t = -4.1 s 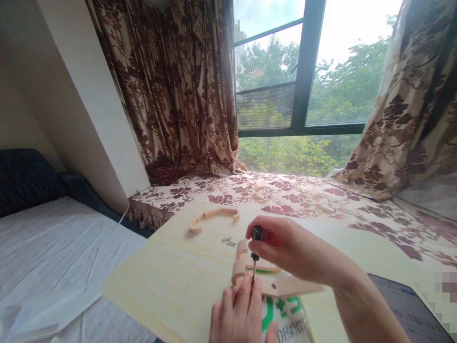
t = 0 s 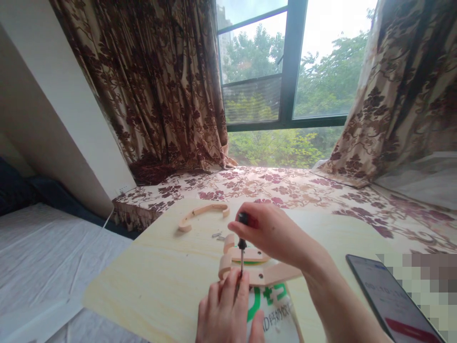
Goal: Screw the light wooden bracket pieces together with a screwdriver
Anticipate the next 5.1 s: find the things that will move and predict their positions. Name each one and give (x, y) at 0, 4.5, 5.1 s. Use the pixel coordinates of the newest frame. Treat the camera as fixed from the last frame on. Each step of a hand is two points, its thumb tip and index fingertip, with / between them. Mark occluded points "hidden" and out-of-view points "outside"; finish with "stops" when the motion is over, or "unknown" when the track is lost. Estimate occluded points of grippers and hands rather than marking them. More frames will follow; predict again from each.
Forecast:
light wooden curved bracket piece: (256, 275) (255, 264) (253, 254)
left hand: (240, 308)/(245, 274) (249, 302)/(251, 274) (233, 251)/(226, 234)

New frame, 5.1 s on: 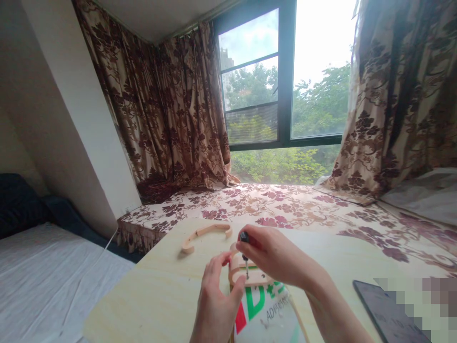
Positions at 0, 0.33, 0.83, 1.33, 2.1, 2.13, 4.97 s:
left hand: (237, 274)/(229, 256) (247, 274)/(240, 259) (248, 280)/(237, 258) unknown

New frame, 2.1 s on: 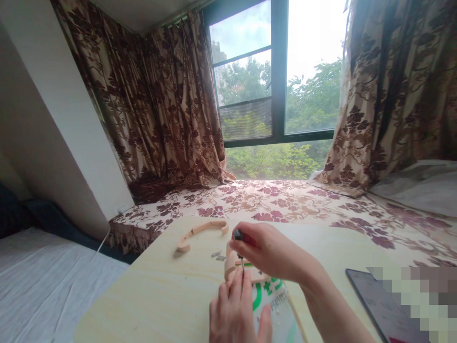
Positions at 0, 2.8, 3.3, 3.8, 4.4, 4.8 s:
left hand: (253, 304)/(247, 272) (248, 308)/(246, 272) (248, 308)/(247, 273) (246, 311)/(247, 272) (250, 309)/(246, 273) (253, 306)/(248, 275)
right hand: (235, 244)/(246, 251) (236, 238)/(244, 246) (238, 241)/(244, 248) (235, 244)/(241, 251) (237, 242)/(244, 249) (237, 233)/(249, 240)

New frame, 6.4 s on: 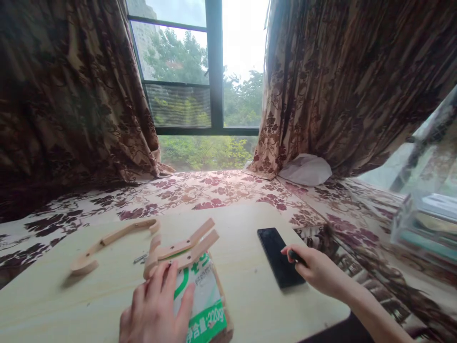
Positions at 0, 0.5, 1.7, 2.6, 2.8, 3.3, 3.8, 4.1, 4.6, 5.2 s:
black-handled screwdriver: (296, 258) (303, 254) (161, 246) (162, 249) (164, 246) (164, 244) (159, 249) (157, 248) (153, 251) (159, 245)
light wooden curved bracket piece: (181, 261) (180, 262) (185, 272) (185, 271) stops
left hand: (181, 285)/(174, 265) (181, 283)/(175, 264) (175, 311)/(176, 272) (181, 305)/(175, 275) (182, 304)/(175, 275) (181, 301)/(174, 273) (178, 301)/(172, 273) (178, 302)/(174, 272) (179, 302)/(174, 272) (181, 299)/(174, 272)
right hand: (298, 264)/(287, 261) (305, 259)/(295, 257) (152, 240)/(165, 248) (152, 242)/(164, 250) (153, 240)/(166, 246) (155, 243)/(161, 244) (148, 245)/(156, 248) (148, 243)/(157, 248) (143, 245)/(142, 245) (151, 236)/(143, 234)

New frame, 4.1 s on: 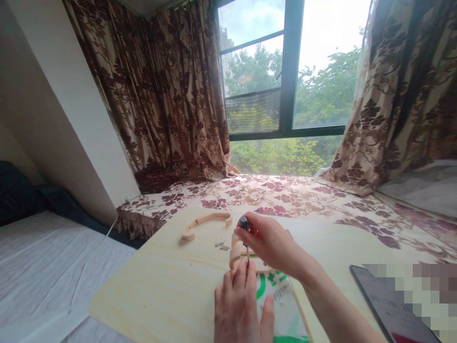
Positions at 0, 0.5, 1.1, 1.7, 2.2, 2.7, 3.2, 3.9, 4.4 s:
right hand: (239, 230)/(245, 237) (237, 231)/(235, 230) (241, 225)/(235, 221) (243, 223)/(247, 229) (242, 225)/(247, 230) (242, 227)/(249, 235) (242, 228)/(253, 232) (244, 228)/(249, 234) (241, 231)/(256, 238)

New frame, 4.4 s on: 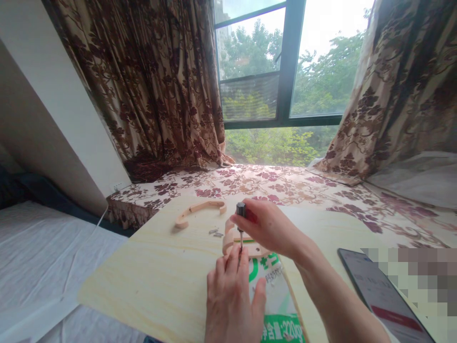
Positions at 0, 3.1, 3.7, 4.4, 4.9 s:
right hand: (234, 218)/(249, 224) (235, 223)/(249, 225) (236, 228)/(244, 229) (236, 223)/(250, 228) (235, 224)/(251, 229)

